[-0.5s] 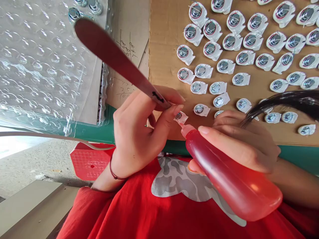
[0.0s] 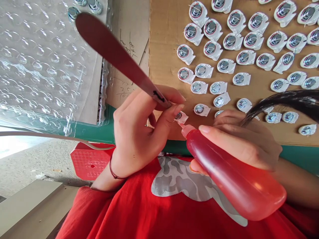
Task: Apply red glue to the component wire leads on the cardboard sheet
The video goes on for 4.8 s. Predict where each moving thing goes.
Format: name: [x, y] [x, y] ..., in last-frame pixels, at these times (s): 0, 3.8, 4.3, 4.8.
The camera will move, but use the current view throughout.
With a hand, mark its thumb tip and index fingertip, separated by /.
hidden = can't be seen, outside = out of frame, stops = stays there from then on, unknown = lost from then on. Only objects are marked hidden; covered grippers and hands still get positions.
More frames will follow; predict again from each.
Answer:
flat metal tweezers with black mark: [126, 63] [132, 56] [145, 53] [143, 56]

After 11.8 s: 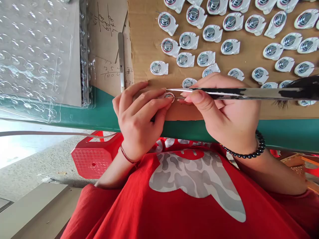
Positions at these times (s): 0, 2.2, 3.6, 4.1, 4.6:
long pointed steel tweezers: [239, 94] [175, 49] [225, 112] [228, 139] [227, 141]
left hand: [165, 106]/[172, 102] [167, 105]/[169, 108] [165, 107]/[170, 107] stops
right hand: [192, 94]/[188, 100] [156, 70]/[171, 78] [207, 107]/[206, 118] [193, 113]/[196, 117] [191, 112]/[196, 116]

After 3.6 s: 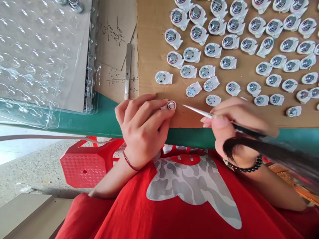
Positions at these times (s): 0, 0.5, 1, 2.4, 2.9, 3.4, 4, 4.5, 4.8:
long pointed steel tweezers: [229, 123] [232, 148] [231, 150] [226, 153] [264, 135] [261, 96] outside [239, 115] [236, 149]
small white speaker component: [170, 106] [173, 106] [173, 106] [173, 105] [174, 104] [172, 108] [174, 109] [188, 118] [189, 116]
left hand: [169, 114]/[174, 115] [167, 113]/[176, 113] [167, 115]/[176, 115] [167, 114]/[174, 113] [170, 112]/[169, 108] [172, 113]/[169, 106] [172, 117]/[170, 107] [180, 127]/[182, 114] [178, 126]/[176, 109]
right hand: [212, 118]/[210, 127] [196, 121]/[199, 125] [195, 121]/[199, 124] [197, 128]/[201, 129] [219, 122]/[217, 135] [209, 104]/[212, 119] [262, 120]/[248, 124] [206, 117]/[197, 106] [206, 130]/[202, 125]

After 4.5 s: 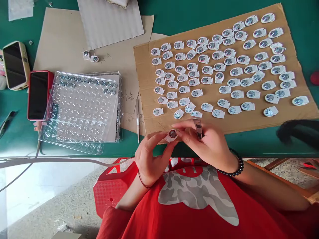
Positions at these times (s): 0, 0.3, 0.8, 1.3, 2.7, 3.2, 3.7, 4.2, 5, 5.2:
long pointed steel tweezers: [198, 129] [201, 149] [220, 123] [190, 143] [199, 119] [207, 124] [207, 123] [247, 115] [271, 116] outside
small white speaker component: [171, 135] [171, 134] [174, 137] [177, 134] [181, 137] [178, 137] [178, 138] [158, 126] [160, 121] [160, 121]
left hand: [172, 141]/[164, 134] [171, 141]/[159, 133] [174, 142]/[169, 138] [173, 141]/[176, 133] [180, 144]/[175, 132] [175, 142]/[169, 135] [178, 143]/[168, 134] [159, 130]/[157, 122] [157, 140]/[155, 134] [146, 135]/[140, 131]
right hand: [180, 133]/[175, 128] [184, 141]/[178, 138] [190, 132]/[186, 128] [184, 138]/[183, 133] [183, 128]/[183, 135] [187, 137]/[177, 133] [187, 136]/[177, 133] [213, 119]/[206, 112] [233, 123]/[226, 117] [274, 117]/[265, 110]

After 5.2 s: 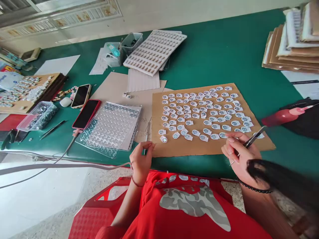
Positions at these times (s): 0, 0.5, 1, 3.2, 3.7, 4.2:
long pointed steel tweezers: [251, 140] [257, 146] [313, 150] [253, 106] [246, 86] [238, 64]
cardboard sheet with white components: [204, 119] [199, 121] [198, 121] [215, 86] [204, 102] [194, 116]
left hand: [154, 145]/[150, 143] [168, 143]/[158, 139] [164, 138]/[157, 132] unknown
right hand: [228, 139]/[225, 136] [240, 140]/[232, 138] [283, 142]/[273, 139] [257, 94]/[244, 98] unknown

